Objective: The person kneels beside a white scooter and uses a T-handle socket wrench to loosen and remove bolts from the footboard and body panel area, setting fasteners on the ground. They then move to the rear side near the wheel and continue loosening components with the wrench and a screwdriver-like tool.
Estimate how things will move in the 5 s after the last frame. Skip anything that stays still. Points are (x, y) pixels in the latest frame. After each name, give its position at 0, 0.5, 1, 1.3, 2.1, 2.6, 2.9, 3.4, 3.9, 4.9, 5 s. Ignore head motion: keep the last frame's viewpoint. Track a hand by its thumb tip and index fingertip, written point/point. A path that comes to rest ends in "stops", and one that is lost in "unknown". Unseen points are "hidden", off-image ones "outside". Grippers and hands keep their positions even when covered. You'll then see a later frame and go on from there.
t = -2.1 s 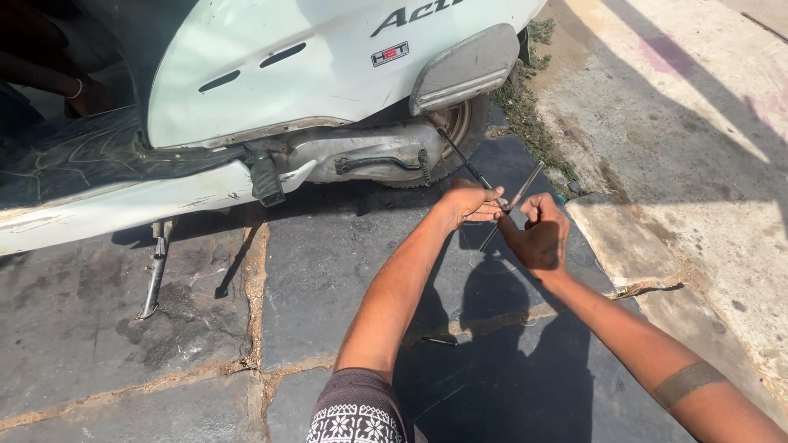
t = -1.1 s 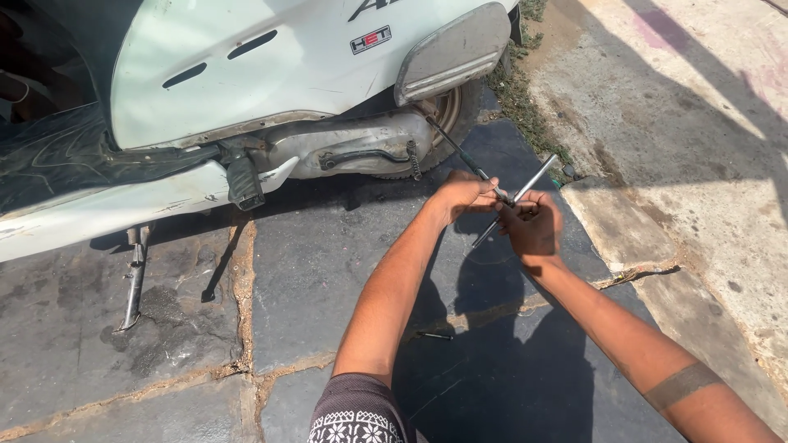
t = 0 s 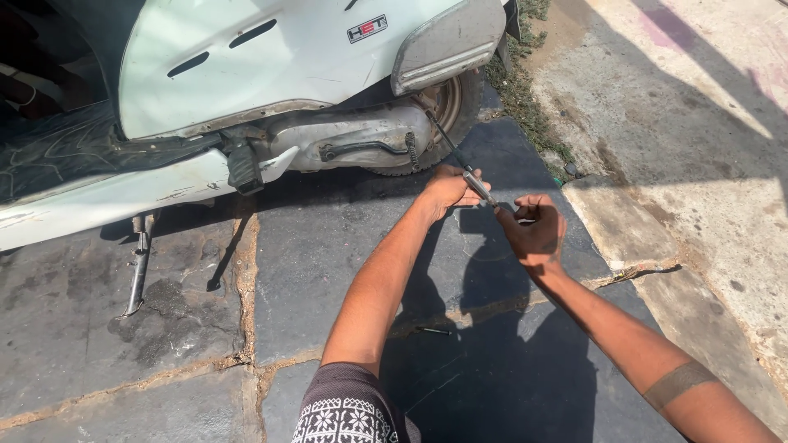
T-handle socket wrench: (469, 174) (472, 169) (472, 171) (473, 171) (470, 164) (473, 155) (466, 151) (468, 152) (466, 153) stops
left hand: (479, 169)/(480, 181) (480, 167)/(484, 180) (484, 173)/(481, 180) (485, 174)/(481, 182) (482, 170)/(478, 176) (476, 162)/(480, 166) (474, 149)/(480, 159) (481, 155)/(484, 163) (482, 155)/(482, 168) (471, 143)/(485, 158) (468, 139)/(483, 152)
right hand: (500, 211)/(512, 211) (491, 198)/(497, 203) (484, 205)/(503, 199) (491, 198)/(492, 187) (502, 207)/(502, 200) (495, 190)/(499, 191) (495, 205)/(491, 214) (502, 178)/(510, 152) (491, 173)/(504, 188) (500, 200)/(488, 189) (489, 193)/(486, 195)

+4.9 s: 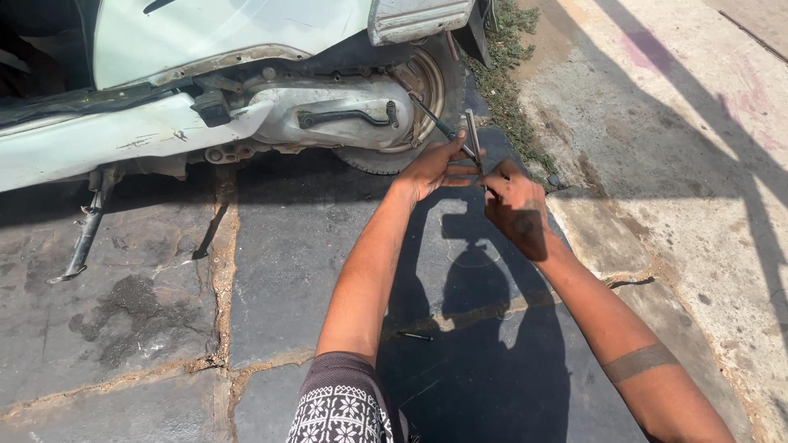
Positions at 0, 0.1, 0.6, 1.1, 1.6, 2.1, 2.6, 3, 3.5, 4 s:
T-handle socket wrench: (457, 140) (454, 135) (450, 127) (453, 131) (459, 134) (464, 140) (460, 158) (462, 158) (464, 158) (445, 199)
left hand: (463, 130)/(476, 148) (460, 126)/(474, 143) (458, 126)/(468, 139) (461, 136)/(468, 146) (468, 136)/(473, 147) (477, 138)/(478, 156) (472, 156)/(471, 166) (473, 152)/(472, 159) (470, 152)/(471, 161) (459, 202)/(459, 208)
right hand: (490, 188)/(478, 177) (479, 180)/(477, 183) (473, 139)/(472, 156) (473, 160)/(467, 157) (487, 167)/(488, 149) (494, 169)/(475, 191) (486, 206)/(481, 200) (488, 181)/(481, 204) (503, 224)/(491, 227) (532, 171)/(531, 169)

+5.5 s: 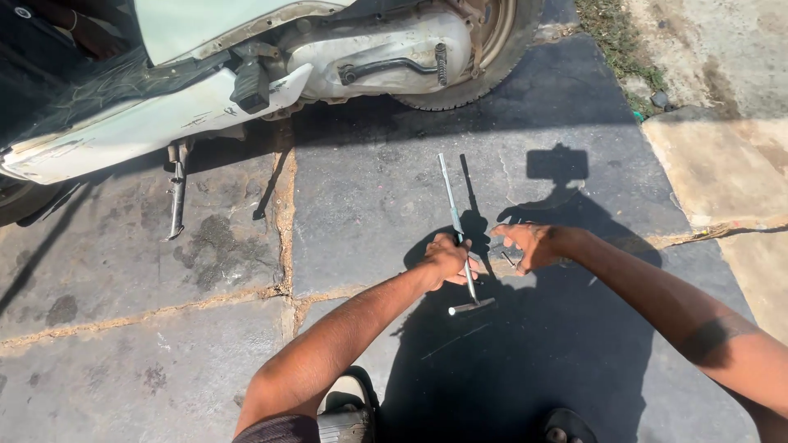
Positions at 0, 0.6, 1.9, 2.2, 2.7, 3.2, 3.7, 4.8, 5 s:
T-handle socket wrench: (459, 240) (480, 171) (478, 150) (478, 156) (478, 162) stops
short dark bolt: (508, 258) (511, 276) stops
left hand: (470, 240)/(470, 252) (485, 177)/(489, 180) (459, 200)/(482, 168) (456, 205)/(478, 171) (489, 209)/(481, 204) (503, 216)/(489, 209) (487, 211)/(512, 190) (488, 211)/(500, 202) (488, 208)/(499, 202)
right hand: (522, 276)/(494, 230) (487, 198)/(481, 193) (509, 163)/(513, 178) (503, 198)/(527, 215) (499, 192)/(521, 196) (566, 149)/(555, 172) (566, 153)/(548, 179) (524, 179)/(533, 180) (524, 178)/(535, 177)

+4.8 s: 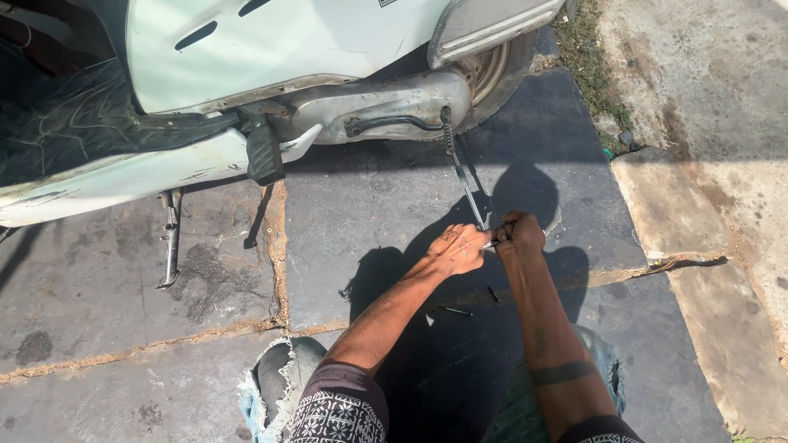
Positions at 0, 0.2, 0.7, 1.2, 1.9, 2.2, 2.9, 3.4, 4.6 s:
T-handle socket wrench: (469, 197) (471, 202) (470, 196) (458, 221) (468, 212) (469, 222) (470, 216) (471, 218) (464, 200)
left hand: (475, 251)/(486, 241) (475, 249)/(485, 241) (477, 256)/(498, 235) (468, 263)/(484, 241) (536, 269)/(501, 223) (504, 294)/(493, 243) (488, 275)/(488, 253) (477, 270)/(489, 252) (511, 251)/(503, 243)
right hand: (508, 217)/(517, 219) (509, 217)/(519, 219) (513, 215)/(519, 218) (497, 226)/(487, 237) (539, 251)/(489, 229) (498, 238)/(514, 226) (489, 267)/(522, 270) (488, 264)/(527, 266) (488, 245)/(489, 232)

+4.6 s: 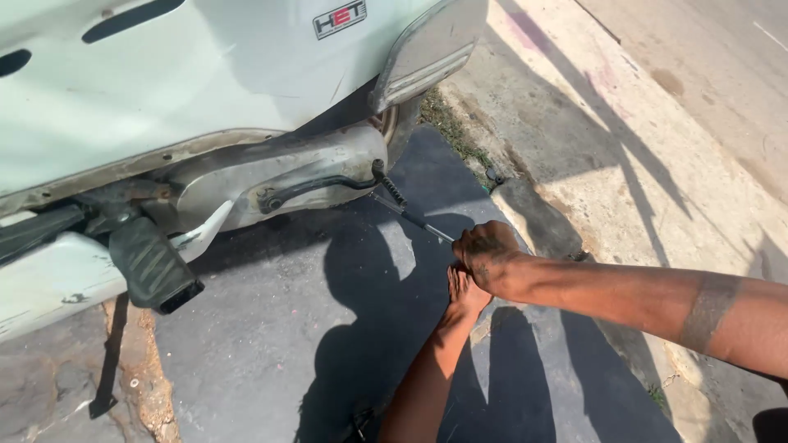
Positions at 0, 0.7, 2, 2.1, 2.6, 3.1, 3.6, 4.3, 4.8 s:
T-handle socket wrench: (431, 230) (436, 235) (473, 264) (473, 267) (474, 267) (469, 260) stops
left hand: (494, 272)/(481, 266) (459, 262)/(422, 221) (485, 275)/(472, 275) (487, 273)/(475, 276) (489, 273)/(473, 272) (489, 265)/(484, 272) (484, 264)/(480, 270) (490, 269)/(478, 273) (490, 263)/(483, 268)
right hand: (481, 270)/(476, 256) (462, 266)/(463, 250) (505, 309)/(509, 307) (506, 317)/(507, 305) (508, 311)/(522, 294) (516, 303)/(514, 305) (504, 313)/(508, 302) (503, 317)/(502, 310) (503, 305)/(515, 293)

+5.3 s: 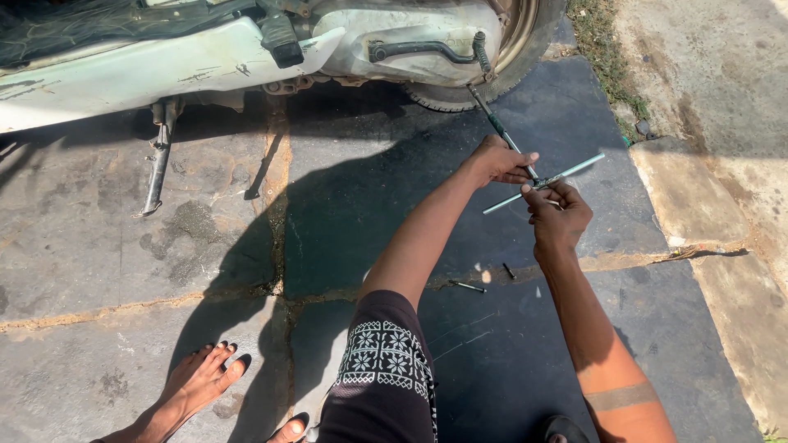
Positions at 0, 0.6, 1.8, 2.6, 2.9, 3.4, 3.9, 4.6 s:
left hand: (536, 156)/(529, 165) (534, 155)/(527, 161) (527, 159)/(521, 160) (526, 156)/(523, 159) (525, 154)/(522, 157) (523, 152)/(519, 156) (520, 148)/(516, 152) (545, 148)/(541, 165)
right hand: (527, 190)/(541, 185) (523, 197)/(546, 185) (529, 195)/(532, 192) (539, 190)/(540, 184) (539, 188)/(545, 192) (528, 193)/(553, 188) (543, 196)/(535, 208) (559, 176)/(550, 164)

